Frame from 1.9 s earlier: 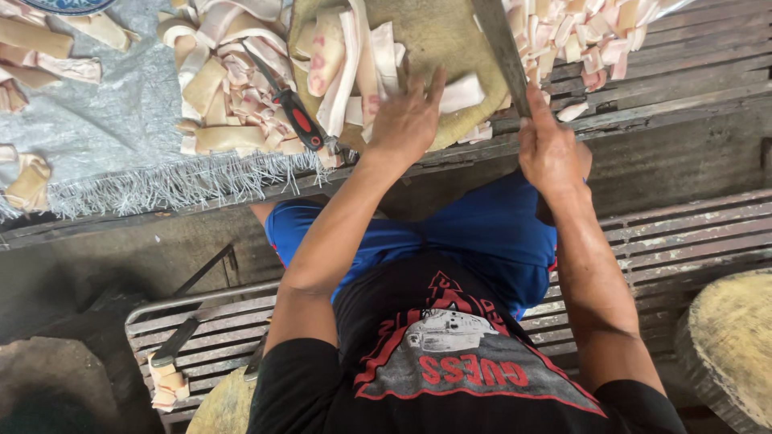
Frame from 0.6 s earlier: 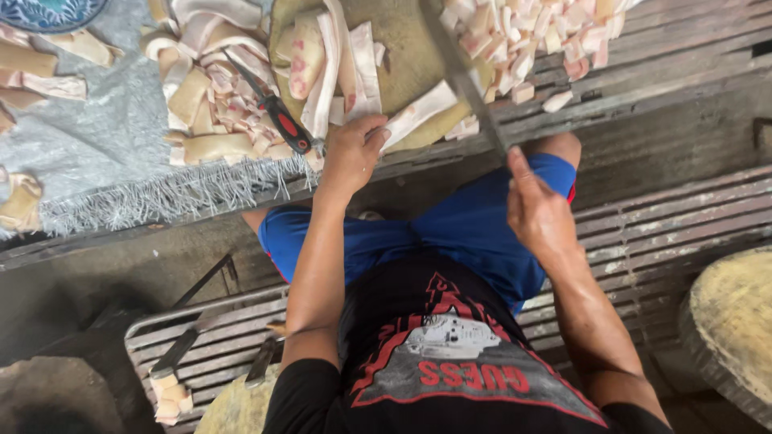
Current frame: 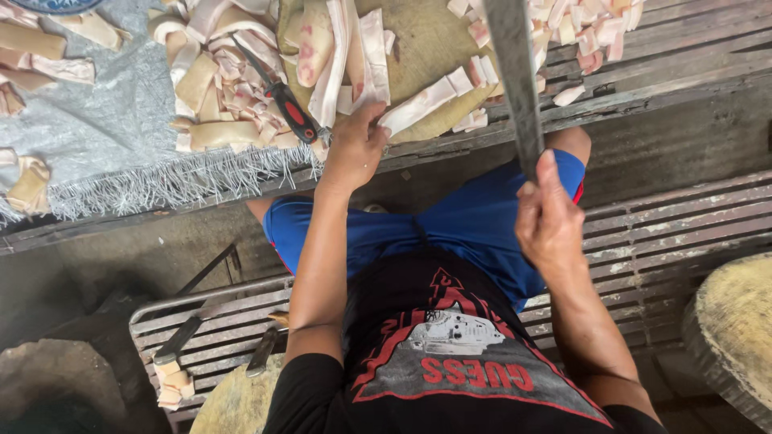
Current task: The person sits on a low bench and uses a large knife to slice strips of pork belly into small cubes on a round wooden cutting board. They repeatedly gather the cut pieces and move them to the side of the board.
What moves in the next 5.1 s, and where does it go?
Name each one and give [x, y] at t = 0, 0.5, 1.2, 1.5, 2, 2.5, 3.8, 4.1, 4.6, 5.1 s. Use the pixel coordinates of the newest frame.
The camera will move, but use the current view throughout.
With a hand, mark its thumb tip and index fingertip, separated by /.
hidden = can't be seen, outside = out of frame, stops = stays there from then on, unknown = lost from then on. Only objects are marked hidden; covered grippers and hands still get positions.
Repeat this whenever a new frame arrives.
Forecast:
large long-bladed knife: [519, 82] [464, 82] [478, 88] [442, 109] [462, 78] [503, 59] [525, 80] [521, 78] [530, 74] [533, 76]
long narrow pork belly strip: [333, 66] [333, 66] [333, 66] [333, 66] [333, 66] [338, 63] [451, 70] [450, 78] [452, 81] [441, 87]
long pork belly strip with tan skin: [353, 43] [353, 43] [353, 43] [353, 43] [353, 43] [337, 26] [320, 52] stops
bunch of cut pork cubes: [480, 72] [480, 72] [480, 72] [480, 72] [471, 67] hidden hidden hidden hidden [487, 51]
left hand: [386, 128]/[383, 106] [399, 116]/[392, 100] [418, 102]/[408, 93] [401, 100]/[391, 88] [355, 104]/[345, 64] [338, 85]/[333, 60] [412, 78]/[420, 63] [407, 101]/[405, 77] [408, 116]/[407, 81] [414, 114]/[410, 73]
right hand: [528, 186]/[541, 149] [504, 193]/[513, 161] [512, 203]/[521, 166] [493, 204]/[496, 166] [518, 172]/[516, 137] [527, 127]/[531, 87] [534, 170]/[547, 128] [541, 172]/[555, 135] [549, 175]/[560, 138] [541, 178]/[555, 141]

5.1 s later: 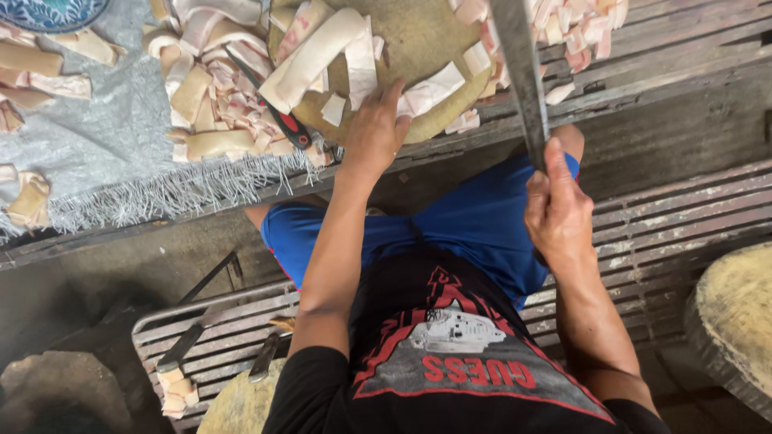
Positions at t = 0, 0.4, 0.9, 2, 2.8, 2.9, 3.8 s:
large long-bladed knife: [522, 78] [523, 81] [522, 83] [455, 97] [439, 133] [447, 111] [494, 78]
flat pale pink pork belly strip: [361, 65] [361, 65] [361, 65] [361, 65] [356, 60] [356, 64] [428, 98]
bunch of cut pork cubes: [478, 58] [478, 58] [478, 58] [478, 58] [478, 58] [441, 65] [515, 65]
left hand: [407, 119]/[401, 79] [404, 125]/[396, 89] [412, 119]/[404, 82] [421, 119]/[414, 105] [361, 105]/[334, 61] [357, 102]/[332, 62] [409, 124]/[410, 88]
right hand: [535, 179]/[546, 142] [535, 185]/[551, 150] [529, 189]/[543, 158] [510, 200]/[511, 166] [509, 215]/[506, 180] [507, 193]/[505, 159] [516, 166]/[528, 124]

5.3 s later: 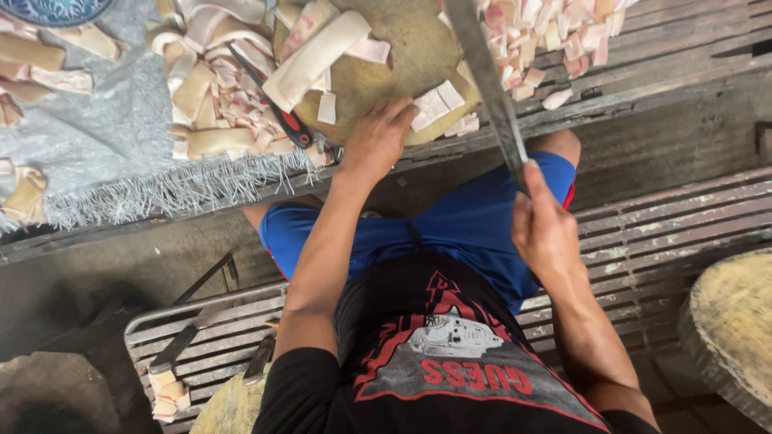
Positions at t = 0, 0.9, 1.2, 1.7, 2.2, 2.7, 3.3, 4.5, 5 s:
large long-bladed knife: [489, 90] [460, 100] [445, 122] [477, 78] [497, 82] [482, 86] [507, 86] [479, 101] [435, 143]
flat pale pink pork belly strip: [432, 106] [436, 89] [436, 89] hidden hidden hidden hidden hidden hidden
long pork belly strip with tan skin: [316, 58] [316, 58] [326, 54] [357, 42] [431, 105] [414, 116] [421, 115] [417, 115] [399, 120]
wide pork belly strip with pink stamp: hidden hidden hidden [315, 43] [329, 73] [329, 73] [329, 73] [329, 73] [334, 62]
left hand: [403, 126]/[412, 111] [341, 91]/[338, 64] [320, 86]/[292, 41] [351, 75]/[344, 65] [400, 134]/[404, 126] [369, 149]/[379, 125] [376, 138]/[390, 122] [390, 130]/[397, 121] [338, 105]/[325, 82]
right hand: [521, 202]/[533, 167] [503, 201]/[509, 168] [507, 208]/[506, 174] [515, 167]/[519, 130] [529, 181]/[542, 145] [519, 193]/[526, 159] [517, 196]/[523, 164] [505, 212]/[513, 182] [503, 227]/[499, 193]

